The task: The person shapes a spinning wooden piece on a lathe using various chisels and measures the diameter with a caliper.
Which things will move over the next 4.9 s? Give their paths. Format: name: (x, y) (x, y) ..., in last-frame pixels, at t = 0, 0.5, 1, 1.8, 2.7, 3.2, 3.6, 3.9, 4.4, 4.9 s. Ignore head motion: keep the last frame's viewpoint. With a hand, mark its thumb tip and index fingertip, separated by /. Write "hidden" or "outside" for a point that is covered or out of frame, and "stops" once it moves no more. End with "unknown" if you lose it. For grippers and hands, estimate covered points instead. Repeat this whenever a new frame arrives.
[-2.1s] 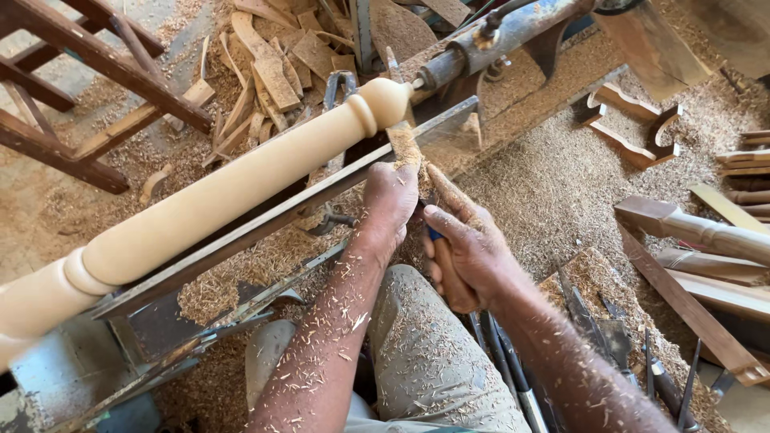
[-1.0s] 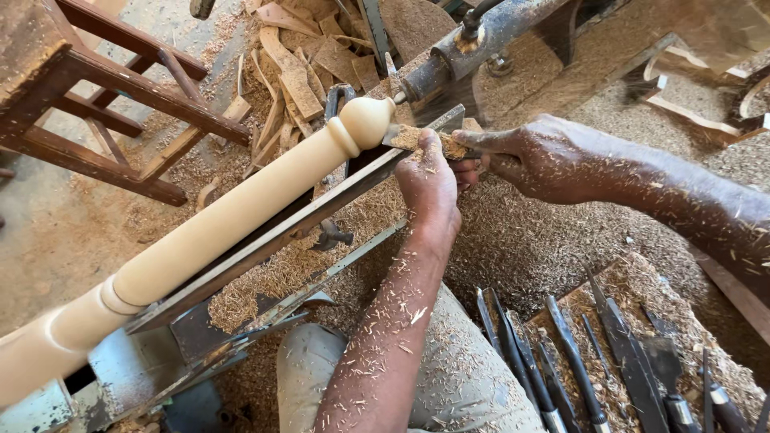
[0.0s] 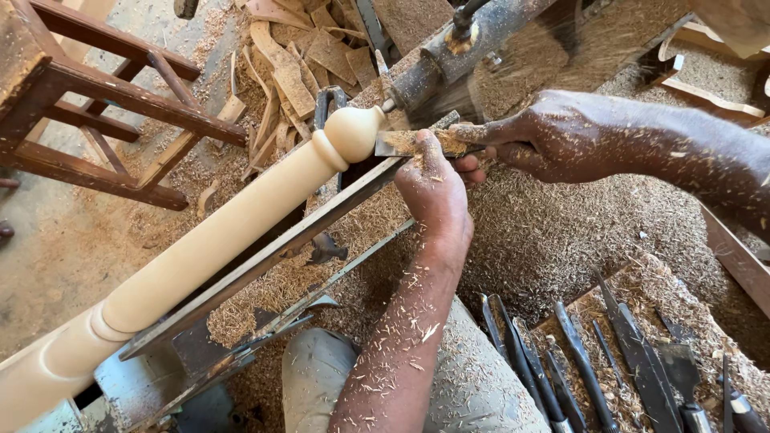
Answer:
wide chisel with blue-banded wooden handle: (457, 142) (459, 132) (461, 136) (433, 192) (573, 324) outside (707, 431) stops
long flat dark steel chisel: (638, 358) (638, 358) (638, 358) (638, 358) (638, 358) (638, 358) (638, 358) (638, 358) (659, 396) (634, 355)
left hand: (427, 134)/(450, 146) (428, 128)/(451, 138) (430, 129)/(453, 143) (417, 158)/(420, 173) (360, 125)/(331, 91) unknown
right hand: (496, 164)/(472, 146) (501, 157)/(482, 140) (497, 156)/(483, 147) (465, 216)/(456, 212) (554, 325)/(575, 275) outside/(710, 416) (605, 337)/(602, 331) (595, 347)/(596, 342) (618, 349)/(621, 353) (585, 317)/(588, 325)

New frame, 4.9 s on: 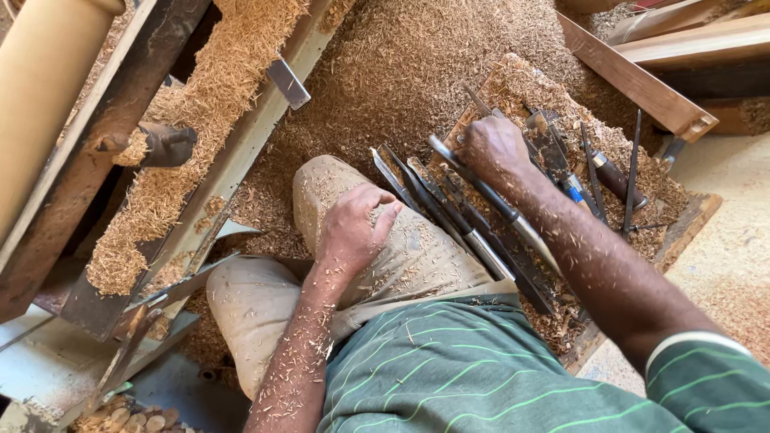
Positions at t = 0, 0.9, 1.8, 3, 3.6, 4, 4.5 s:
long flat dark steel chisel: (517, 162) (510, 149) (342, 53) (307, 56) (334, 26) (323, 32) (309, 52)
left hand: (397, 205)/(391, 202) (429, 198)/(420, 199) outside outside outside outside outside
right hand: (471, 145)/(476, 151) (467, 156)/(463, 147) (381, 103)/(360, 51) (344, 109)/(328, 57) (377, 79)/(357, 38) (369, 90)/(354, 50) (354, 110)/(341, 62)

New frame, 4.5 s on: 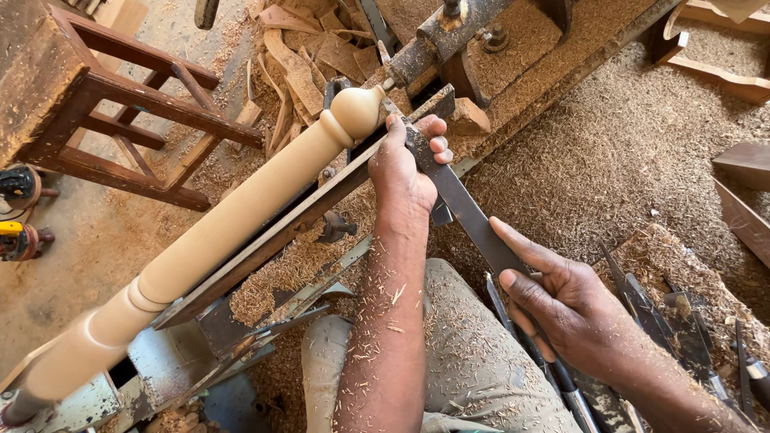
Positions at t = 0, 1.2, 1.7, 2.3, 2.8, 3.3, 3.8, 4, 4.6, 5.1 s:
long flat dark steel chisel: (491, 244) (508, 234) (536, 221) (528, 221) (523, 220) (540, 189) (535, 173) (562, 196) (633, 376) (641, 380)
left hand: (390, 117)/(414, 119) (387, 119)/(428, 116) (392, 124)/(431, 115) (392, 113)/(431, 111) (392, 113)/(423, 113) (394, 110)/(436, 107) (393, 107)/(438, 105) (405, 115)/(424, 130) unknown
right hand: (505, 279)/(500, 228) (524, 267)/(512, 221) (558, 253)/(536, 205) (540, 249)/(527, 204) (539, 255)/(529, 208) (567, 235)/(543, 174) (581, 226)/(542, 176) (599, 247)/(569, 192) (630, 406)/(641, 361) (663, 410)/(673, 411)

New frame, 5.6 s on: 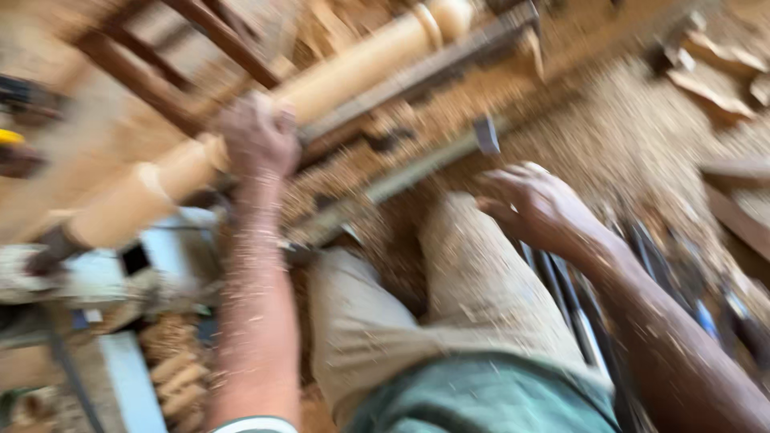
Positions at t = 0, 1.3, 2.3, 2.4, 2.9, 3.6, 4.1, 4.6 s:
long flat dark steel chisel: (644, 277) (642, 292) (655, 169) outside (618, 180) (575, 149) (570, 141) (525, 174)
left hand: (288, 94)/(251, 89) (476, 230)/(466, 227) (683, 83)/(673, 93) outside (573, 91)/(566, 101) (455, 50)/(482, 50) (449, 49)/(480, 52) (438, 63)/(462, 65)
right hand: (485, 209)/(487, 182) (611, 214)/(618, 220) (676, 202)/(687, 168) (678, 208)/(690, 176) (621, 227)/(632, 175) (595, 170)/(578, 137) (589, 162)/(574, 134) (541, 200)/(536, 163)

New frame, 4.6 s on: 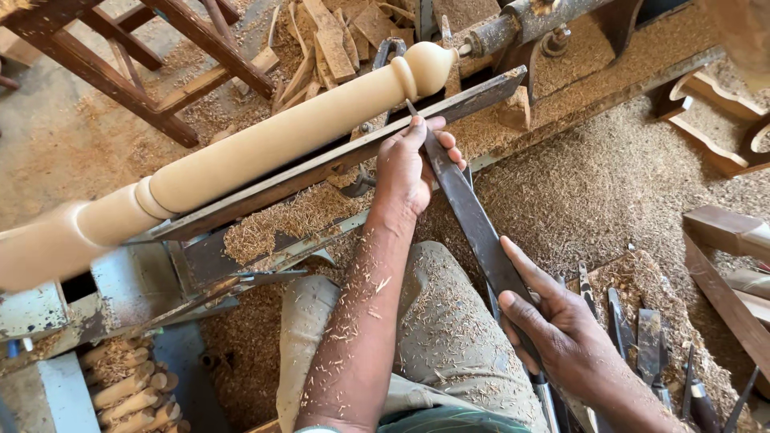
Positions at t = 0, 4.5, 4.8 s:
long flat dark steel chisel: (493, 262) (615, 405) (615, 405)
dark metal spring caliper: hidden (726, 411) (504, 299)
left hand: (414, 117)/(441, 119) (276, 151)/(262, 153) (421, 217)/(437, 211)
right hand: (505, 301)/(507, 249) outside (525, 319)/(563, 264)

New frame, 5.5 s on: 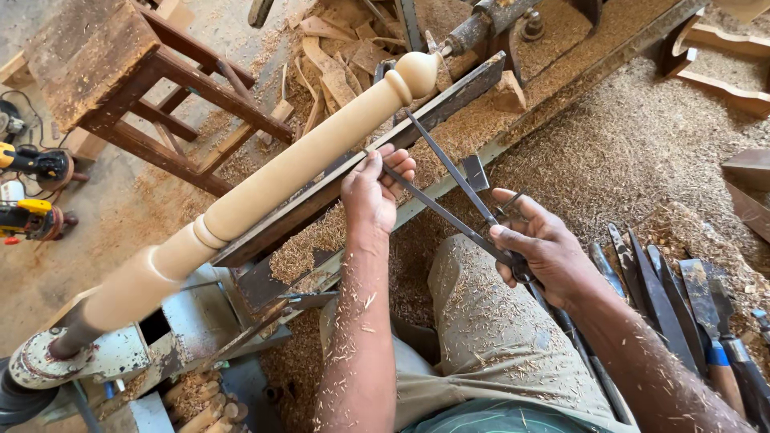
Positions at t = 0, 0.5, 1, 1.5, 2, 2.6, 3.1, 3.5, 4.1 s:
dark metal spring caliper: (479, 223) (473, 217) (470, 218) (465, 220) (434, 248) (299, 333) (285, 332) (286, 331) (289, 326)
left hand: (372, 152)/(392, 148) (369, 146)/(389, 148) (367, 145)/(388, 148) (365, 145)/(388, 148) (337, 182)/(360, 179) (235, 260)/(256, 249) (226, 254)/(247, 247) stops
right hand: (493, 231)/(491, 196) (488, 222)/(487, 189) (484, 224)/(484, 192) (478, 227)/(479, 197) (457, 264)/(448, 242) (306, 345)/(298, 357) (288, 342)/(281, 353) (290, 338)/(283, 350) (290, 334)/(286, 347)

